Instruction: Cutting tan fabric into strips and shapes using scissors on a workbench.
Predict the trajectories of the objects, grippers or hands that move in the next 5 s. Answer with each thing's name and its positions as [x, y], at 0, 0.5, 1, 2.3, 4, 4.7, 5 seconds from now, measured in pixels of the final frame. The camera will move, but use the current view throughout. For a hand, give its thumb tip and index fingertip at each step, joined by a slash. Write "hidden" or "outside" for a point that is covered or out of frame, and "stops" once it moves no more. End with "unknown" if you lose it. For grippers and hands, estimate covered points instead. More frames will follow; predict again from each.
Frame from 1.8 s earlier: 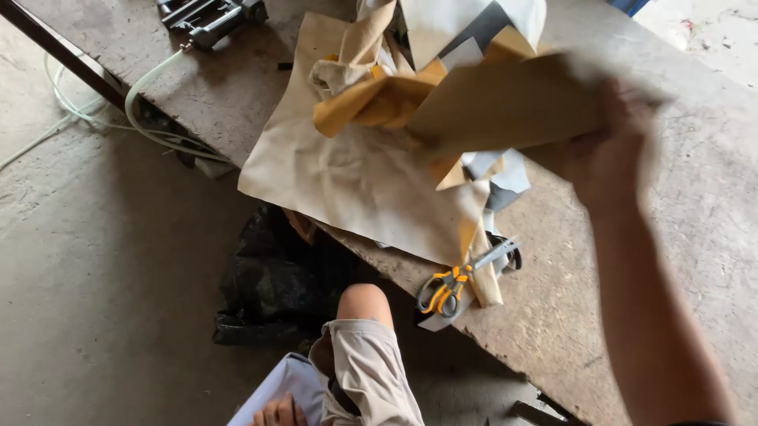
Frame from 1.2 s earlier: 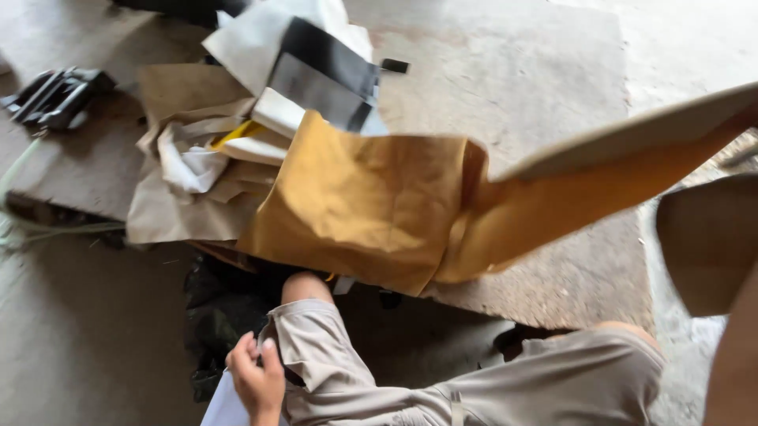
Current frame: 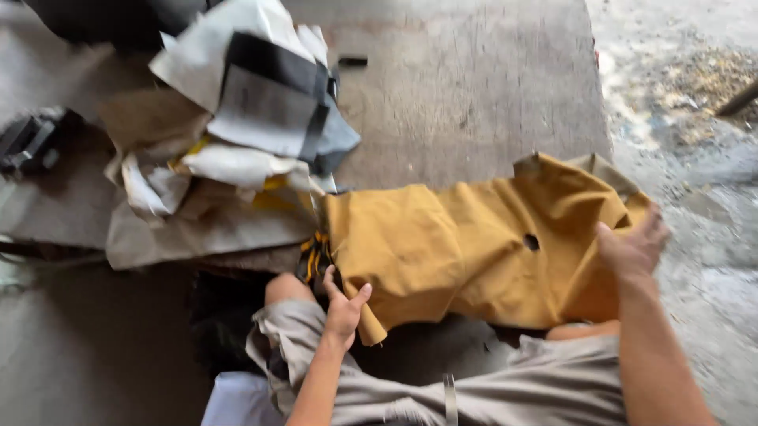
tan fabric sheet with a hole: [486, 251] [485, 253] [503, 250] [523, 245] [472, 271] [506, 288] [503, 285]
left hand: [366, 285]/[333, 268] [372, 309]/[381, 299] [410, 335]/[401, 338] [434, 362]/[411, 378] unknown
right hand: [597, 226]/[649, 205] [354, 306]/[373, 244] [465, 246]/[461, 228] [523, 193]/[528, 216] [461, 332]/[452, 351] [577, 286]/[577, 292] [590, 284]/[595, 291]

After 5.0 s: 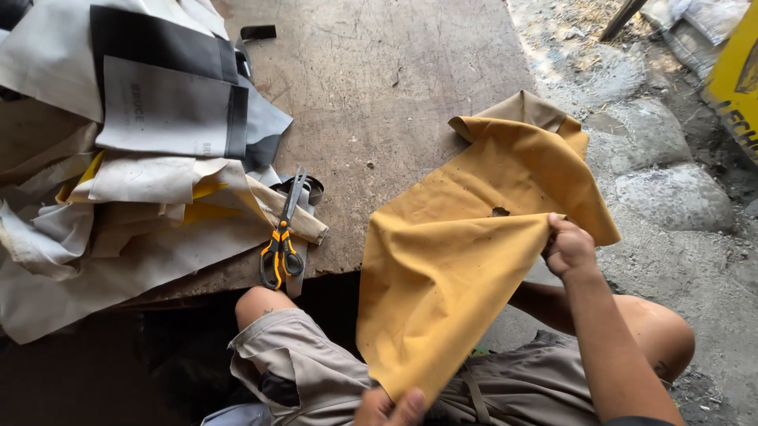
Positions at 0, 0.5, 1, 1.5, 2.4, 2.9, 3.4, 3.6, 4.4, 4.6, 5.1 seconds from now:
tan fabric sheet with a hole: [480, 237] [537, 106] [463, 185] stops
orange and black scissors: [283, 233] [283, 233] [283, 233] [281, 234] [364, 328] [380, 352] [374, 316] [374, 313] [379, 320] [378, 318] [369, 304]
left hand: [420, 392]/[428, 384] [334, 145]/[347, 148] [325, 261]/[326, 265] [296, 265]/[275, 266] [381, 345]/[393, 363] [408, 374]/[410, 389] [400, 341]/[397, 350] [403, 341]/[400, 349] [411, 345]/[413, 356] [409, 345]/[412, 355] [401, 335]/[404, 343]
right hand: [551, 215]/[557, 219] [728, 44]/[718, 44] [531, 226]/[524, 233] [385, 268]/[383, 276] [360, 265]/[358, 270] [364, 260]/[361, 260] [366, 282]/[368, 287] [370, 282]/[372, 287] [378, 286]/[376, 288] [377, 285]/[366, 284] [377, 290]/[364, 294]

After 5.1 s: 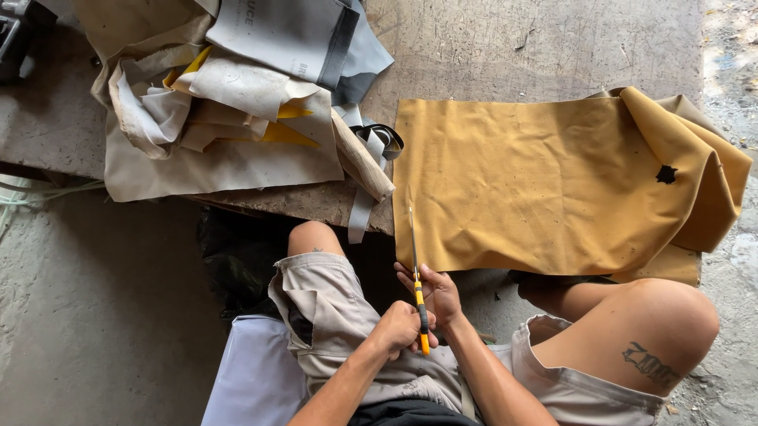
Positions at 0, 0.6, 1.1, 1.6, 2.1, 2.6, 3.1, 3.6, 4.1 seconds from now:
tan fabric sheet with a hole: [564, 186] [563, 188] [560, 191] [559, 192] [562, 190] [565, 193] [561, 195] [577, 192] [612, 179]
orange and black scissors: [418, 288] [414, 256] [416, 227] [412, 202] [411, 183] [407, 161] [399, 154] [441, 138] [410, 100]
tan fabric strip: hidden hidden hidden hidden hidden [406, 243] [405, 243] [433, 167] [479, 36]
left hand: [432, 320]/[433, 328] [432, 274]/[430, 295] [428, 253]/[428, 260] [426, 225]/[426, 231] [419, 205]/[421, 207] [415, 184]/[415, 185] [403, 183]/[403, 192] [431, 169]/[428, 155] [426, 136]/[415, 138]
right hand: [422, 266]/[408, 265] [423, 270]/[427, 278] [424, 272]/[412, 267] [422, 275]/[409, 268] [424, 278]/[410, 271] [427, 281]/[415, 274] [434, 281]/[420, 272] [459, 266]/[459, 273] [557, 231]/[564, 217]

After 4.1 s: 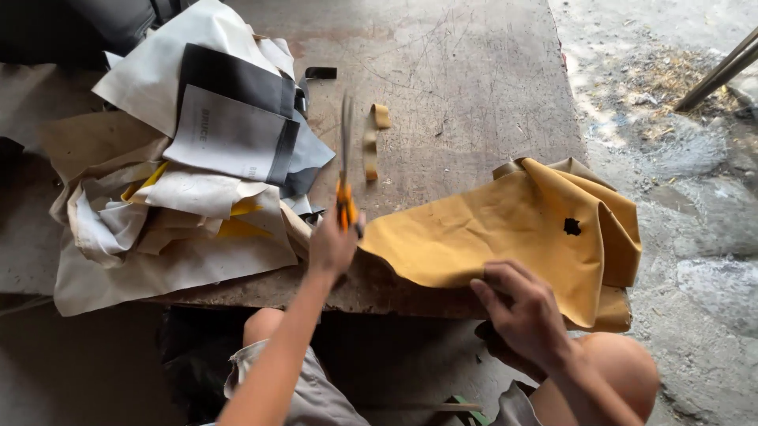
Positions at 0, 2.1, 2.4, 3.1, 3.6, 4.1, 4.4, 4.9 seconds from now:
tan fabric sheet with a hole: [515, 237] [354, 66] [300, 210] [300, 211] [315, 216] stops
orange and black scissors: [343, 189] hidden [207, 250] [446, 403] [478, 386] [474, 375] [475, 376] [472, 358]
right hand: [473, 288]/[476, 275] [562, 108]/[613, 77] [471, 300]/[506, 282] [483, 319]/[485, 318] [484, 323]/[489, 317] [476, 342]/[479, 336] [478, 343]/[478, 345] [474, 355]/[472, 354]

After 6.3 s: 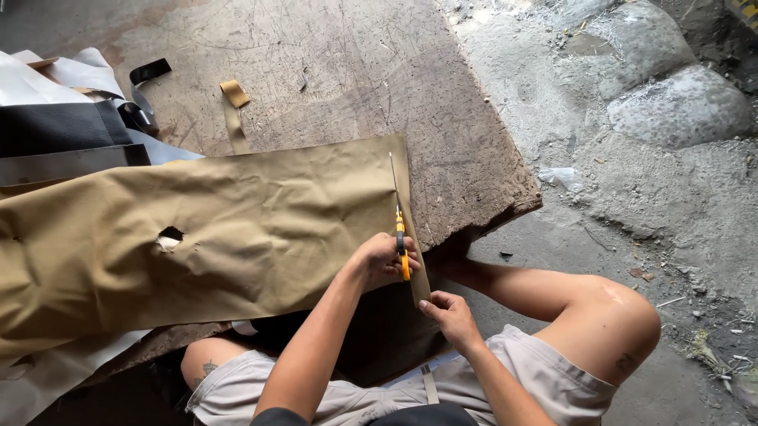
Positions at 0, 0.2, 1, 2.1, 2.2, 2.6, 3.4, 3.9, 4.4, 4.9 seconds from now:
orange and black scissors: [400, 222] [399, 215] [397, 183] [397, 358] [394, 356] [398, 340] [402, 316] [401, 291] [397, 267] [397, 235]
tan fabric strip: [418, 266] [417, 261] [419, 234] [427, 301] [426, 300] [425, 311] [431, 317] [437, 319] [439, 323] [446, 330]
left hand: [414, 248]/[413, 254] [411, 237]/[409, 240] [409, 205]/[412, 210] [412, 388]/[414, 407] [412, 383]/[413, 401] [418, 375]/[418, 383] [421, 354]/[417, 356] [418, 323]/[417, 331] [415, 292]/[417, 302] [414, 259]/[411, 266]
right hand: [421, 304]/[420, 307] [421, 304]/[421, 307] [429, 308]/[432, 315] [401, 287]/[400, 281] [402, 285]/[403, 287] [403, 292]/[405, 298] [404, 292]/[405, 295] [416, 291]/[416, 294] [420, 293]/[421, 296] [422, 298]/[423, 303]

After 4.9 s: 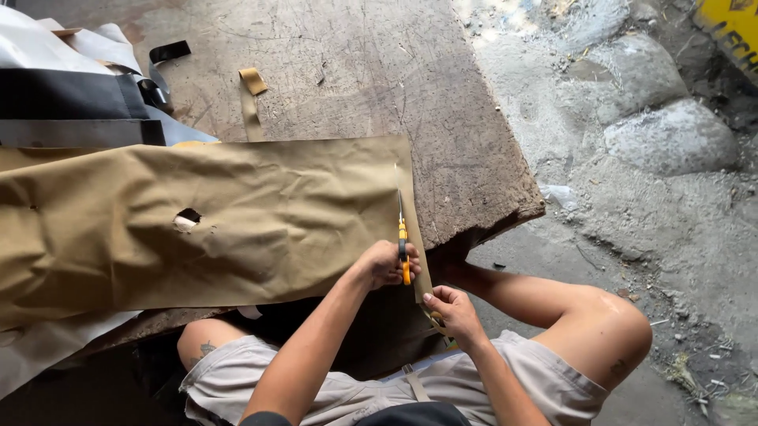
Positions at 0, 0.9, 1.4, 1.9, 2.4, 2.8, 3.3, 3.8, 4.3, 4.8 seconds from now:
orange and black scissors: [403, 231] [400, 183] [400, 181] [358, 352] [363, 336] [361, 346] [369, 358] [373, 360] [400, 339] [401, 337]
tan fabric strip: [441, 331] [445, 332] [443, 329] [543, 225] outside [280, 116] stops
tan fabric strip: [420, 266] [424, 240] [438, 283] [501, 217] [323, 20] [322, 96] stops
left hand: [418, 255]/[414, 262] [414, 209]/[415, 214] [406, 206]/[409, 208] [372, 381]/[368, 385] [369, 375]/[363, 381] [368, 385]/[360, 388] [376, 396]/[365, 401] [383, 400]/[373, 406] [421, 374]/[416, 380] [421, 371]/[418, 376]
right hand: [422, 295]/[422, 300] [438, 306]/[441, 313] [443, 320]/[442, 320] [517, 182]/[514, 172] [319, 21]/[321, 1] [403, 284]/[409, 284] [395, 284]/[393, 283] [397, 273]/[400, 275] [402, 293]/[403, 295] [399, 299]/[401, 299]

